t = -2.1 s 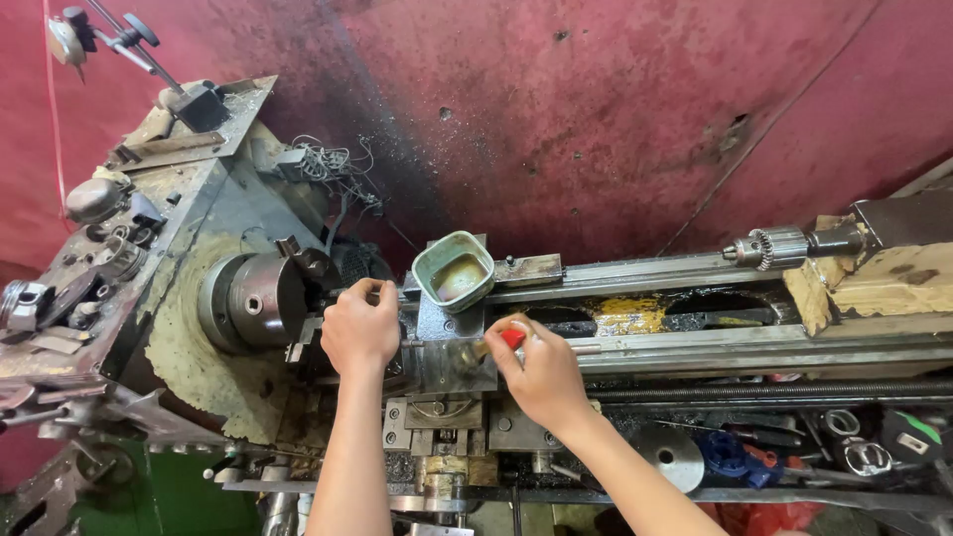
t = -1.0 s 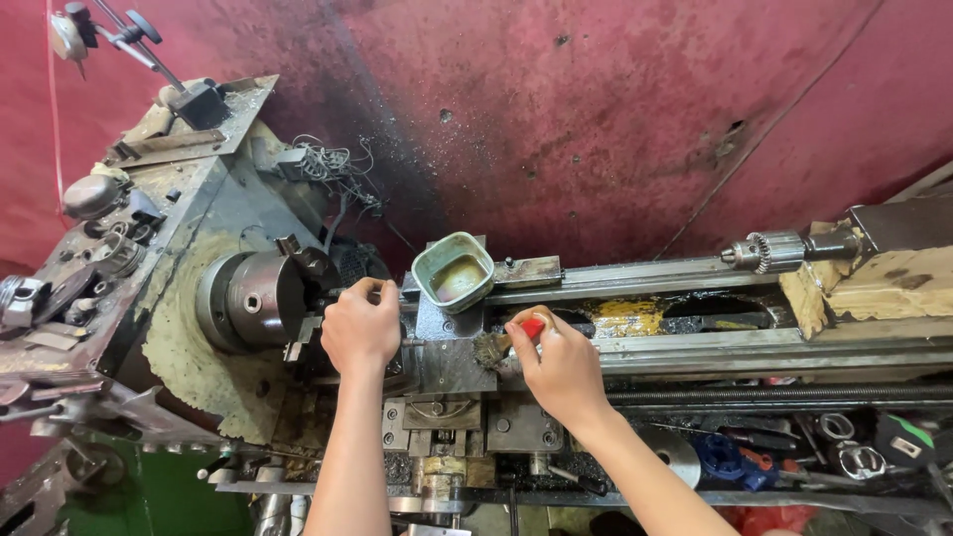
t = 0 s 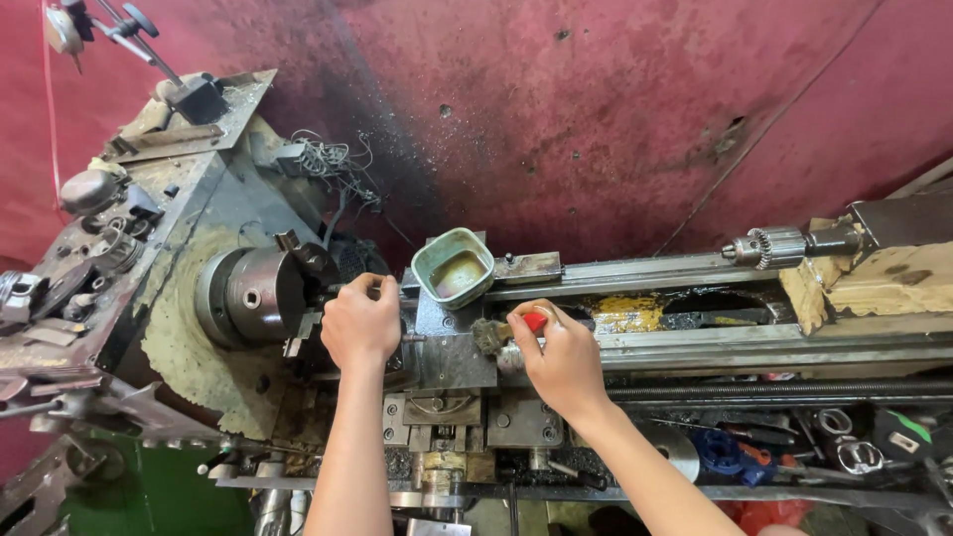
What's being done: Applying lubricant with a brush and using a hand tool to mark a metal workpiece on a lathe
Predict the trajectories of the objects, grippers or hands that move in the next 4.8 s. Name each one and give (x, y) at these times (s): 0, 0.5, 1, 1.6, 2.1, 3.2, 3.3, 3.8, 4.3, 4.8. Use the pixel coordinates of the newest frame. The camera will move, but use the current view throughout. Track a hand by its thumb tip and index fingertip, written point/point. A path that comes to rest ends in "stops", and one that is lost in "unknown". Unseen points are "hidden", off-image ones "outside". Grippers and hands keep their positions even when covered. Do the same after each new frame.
red-tipped wooden brush: (509, 331) (499, 336) (502, 334) (502, 334) (499, 327) (472, 313) (472, 311) (470, 321) (523, 340) (501, 349)
right hand: (514, 317)/(515, 321) (502, 324)/(503, 329) (509, 325)/(510, 329) (508, 326)/(509, 329) (506, 312)/(506, 326) (470, 313)/(471, 315) (469, 309)/(471, 310) (471, 320)/(470, 319) (529, 332)/(527, 336) (503, 354)/(503, 348)

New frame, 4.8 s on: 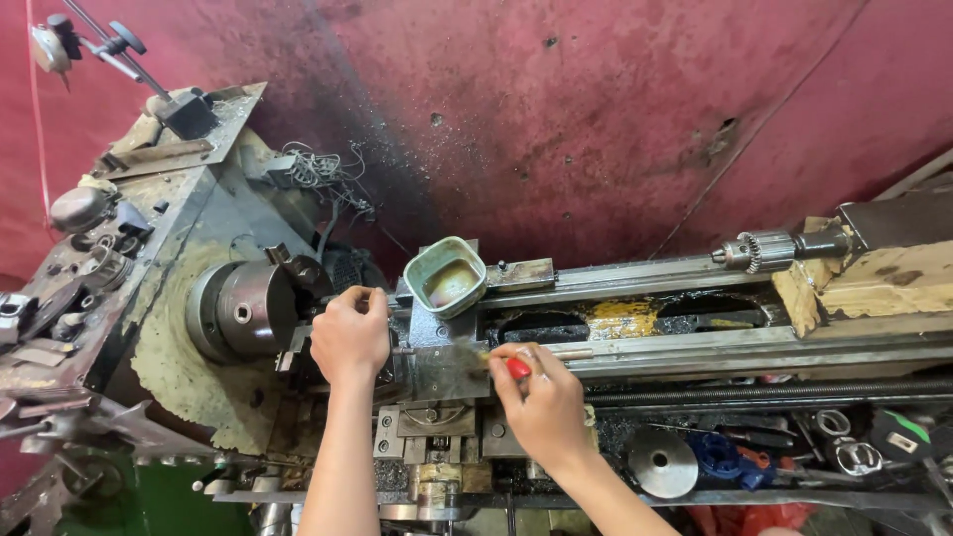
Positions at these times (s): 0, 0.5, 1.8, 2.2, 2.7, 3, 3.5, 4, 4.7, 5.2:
left hand: (376, 294)/(381, 301) (374, 294)/(381, 303) (379, 292)/(384, 297) (377, 291)/(384, 299) (381, 288)/(387, 297) (409, 338)/(408, 338) (425, 325)/(385, 359) (428, 328)/(395, 349) (418, 360)/(407, 344) (400, 342)/(415, 345)
right hand: (494, 363)/(495, 357) (509, 353)/(510, 352) (489, 362)/(489, 368) (497, 354)/(497, 359) (498, 357)/(496, 361) (506, 355)/(505, 357) (499, 350)/(497, 355) (512, 348)/(514, 352) stops

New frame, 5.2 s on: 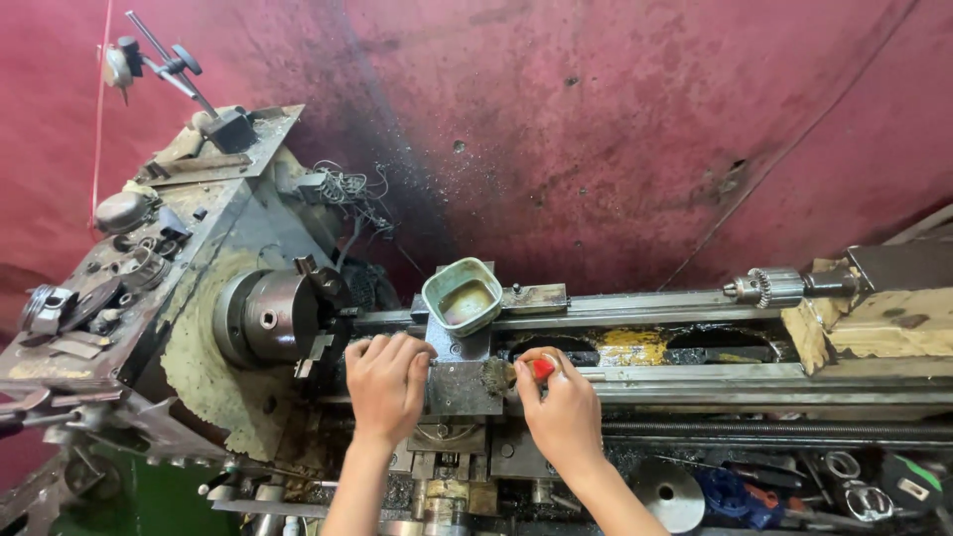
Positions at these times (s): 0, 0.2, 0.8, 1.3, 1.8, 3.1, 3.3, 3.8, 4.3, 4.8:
red-tipped wooden brush: (517, 372) (515, 373) (517, 367) (491, 377) (497, 385) (542, 362) (541, 362) (520, 367) (536, 369) (521, 376)
left hand: (423, 352)/(434, 357) (422, 357)/(428, 365) (420, 362)/(416, 369) stops
right hand: (522, 367)/(523, 370) (521, 365)/(519, 370) (525, 359)/(523, 369) (495, 368)/(491, 378) (502, 375)/(499, 384) (550, 356)/(549, 365) (548, 354)/(549, 355) (517, 372)/(521, 369) (536, 372)/(537, 369) (520, 375)/(522, 373)

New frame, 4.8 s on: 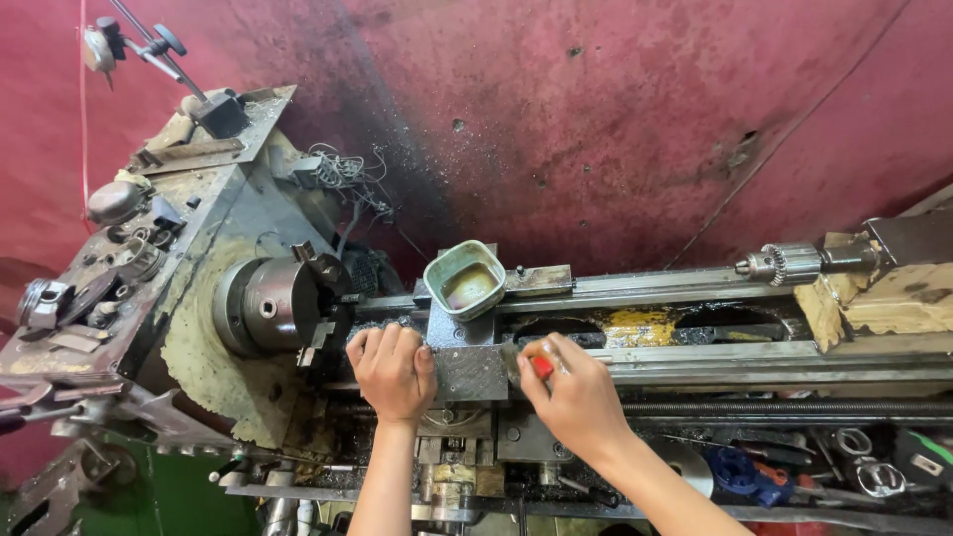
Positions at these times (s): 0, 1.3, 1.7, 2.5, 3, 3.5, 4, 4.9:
red-tipped wooden brush: (526, 362) (551, 328) (545, 393) (557, 406) (563, 359) (573, 433) (552, 363) (561, 345)
right hand: (524, 361)/(527, 359) (549, 321)/(552, 327) (543, 389)/(545, 388) (556, 413)/(558, 408) (563, 361)/(563, 360) (566, 433)/(570, 432) (548, 367)/(553, 363) (559, 346)/(561, 345)

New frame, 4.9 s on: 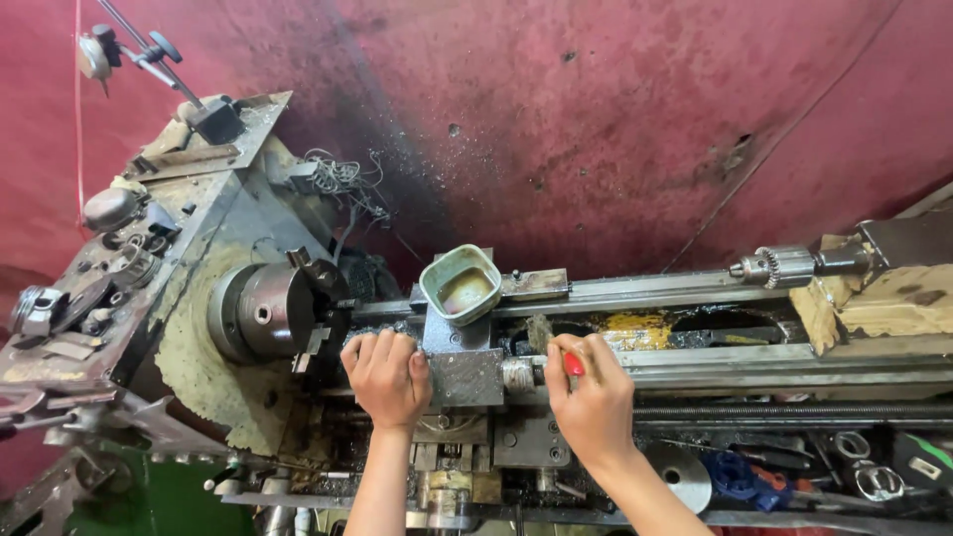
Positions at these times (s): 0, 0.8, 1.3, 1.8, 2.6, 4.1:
red-tipped wooden brush: (555, 348) (539, 408) (547, 444) (543, 423) (562, 402) (534, 435)
right hand: (553, 349)/(555, 349) (533, 415)/(540, 416) (546, 453)/(548, 457) (541, 426)/(539, 427) (563, 393)/(561, 400) (530, 454)/(532, 449)

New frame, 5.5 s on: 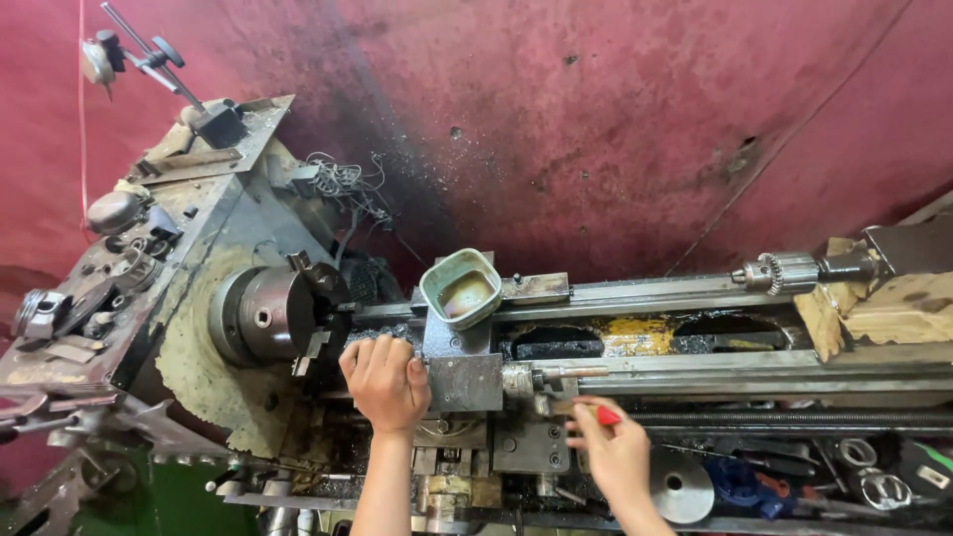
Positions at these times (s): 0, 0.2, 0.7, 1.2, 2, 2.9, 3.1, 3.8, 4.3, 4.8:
red-tipped wooden brush: (579, 406) (605, 402) (599, 415) (616, 400) (586, 412) (617, 412) (631, 406) (612, 424) (611, 431) (606, 437)
pale green plastic oil tub: (462, 289) (462, 289) (462, 289) (462, 289) (462, 289) (462, 289) (462, 289) (463, 281) (464, 285) (564, 283)
left hand: (414, 361)/(409, 367) (415, 361)/(409, 366) (414, 361)/(408, 366) (414, 362)/(409, 368) (414, 360)/(410, 367) (414, 358)/(410, 366) (414, 350)/(423, 343) (464, 304)/(415, 290) (455, 311)/(429, 311) (536, 302)/(524, 302)
right hand: (578, 414)/(572, 409) (609, 407)/(604, 400) (609, 413)/(605, 409) (626, 401)/(622, 395) (594, 413)/(588, 405) (623, 410)/(618, 405) (646, 404)/(640, 400) (625, 421)/(615, 416) (622, 429)/(613, 424) (618, 434)/(609, 429)

